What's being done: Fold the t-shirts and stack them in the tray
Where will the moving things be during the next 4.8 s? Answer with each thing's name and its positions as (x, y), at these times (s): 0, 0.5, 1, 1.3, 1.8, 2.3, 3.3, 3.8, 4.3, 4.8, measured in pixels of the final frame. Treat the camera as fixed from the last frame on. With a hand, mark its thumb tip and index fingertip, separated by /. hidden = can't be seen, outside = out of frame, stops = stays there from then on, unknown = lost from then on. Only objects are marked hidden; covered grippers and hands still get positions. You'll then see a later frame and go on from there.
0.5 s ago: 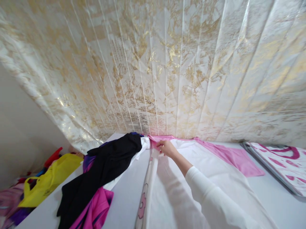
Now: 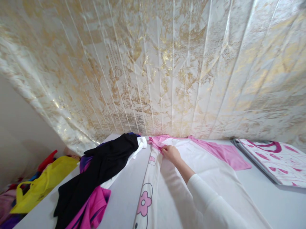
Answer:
white t-shirt with pink sleeves: (189, 190) (184, 177) (184, 173) (184, 173) (185, 174) (185, 174) (189, 181) (192, 200) (193, 203) (191, 188)
right hand: (161, 149)/(162, 151) (154, 143)/(155, 140) (177, 138)/(175, 138) (179, 144)/(178, 146) (181, 142)/(180, 143) (177, 146)/(175, 138) (185, 157)/(182, 150) (193, 188)/(191, 172) (173, 199)/(169, 178) (204, 171)/(207, 160)

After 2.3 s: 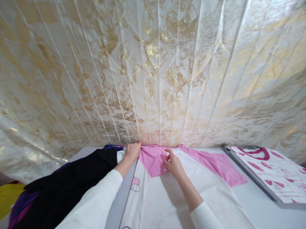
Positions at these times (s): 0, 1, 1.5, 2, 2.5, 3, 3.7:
white t-shirt with pink sleeves: (178, 198) (183, 215) outside outside (186, 223) (187, 217) outside
left hand: (142, 149)/(140, 145) (139, 206)/(144, 185) outside outside (150, 193)/(150, 177) (147, 183)/(151, 173) outside
right hand: (166, 161)/(164, 151) (177, 177)/(173, 167) (189, 226)/(184, 198) outside/(157, 215) (200, 193)/(201, 177) (192, 188)/(181, 174) outside

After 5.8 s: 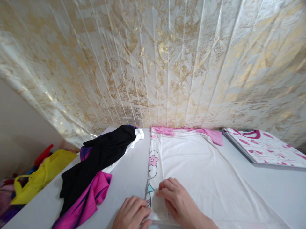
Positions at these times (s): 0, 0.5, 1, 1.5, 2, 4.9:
right hand: (168, 201)/(154, 199) (160, 181)/(149, 176) (174, 214)/(157, 209) (165, 208)/(155, 203) (161, 197)/(160, 203) (161, 162)/(161, 150)

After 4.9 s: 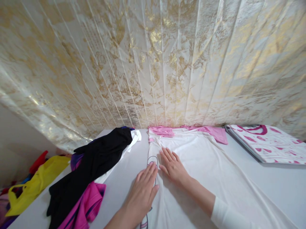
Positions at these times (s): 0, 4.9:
white t-shirt with pink sleeves: (190, 169) (177, 171)
left hand: (158, 188)/(160, 170) (183, 135)/(182, 129)
right hand: (160, 167)/(160, 154) (209, 176)/(207, 179)

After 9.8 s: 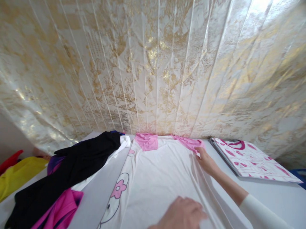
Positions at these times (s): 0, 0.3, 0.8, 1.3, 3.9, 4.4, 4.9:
white t-shirt with pink sleeves: (163, 181) (165, 181) (163, 178) (164, 176) (156, 183) (155, 183) (153, 182)
left hand: outside/(213, 222) (163, 205)/(165, 180) (173, 175)/(175, 164) (165, 156)/(165, 148) (174, 152)/(174, 149) (177, 166)/(180, 166) (203, 225)/(203, 218)
right hand: (196, 156)/(192, 150) (196, 175)/(193, 164) (180, 167)/(181, 156) (188, 174)/(192, 162) unknown

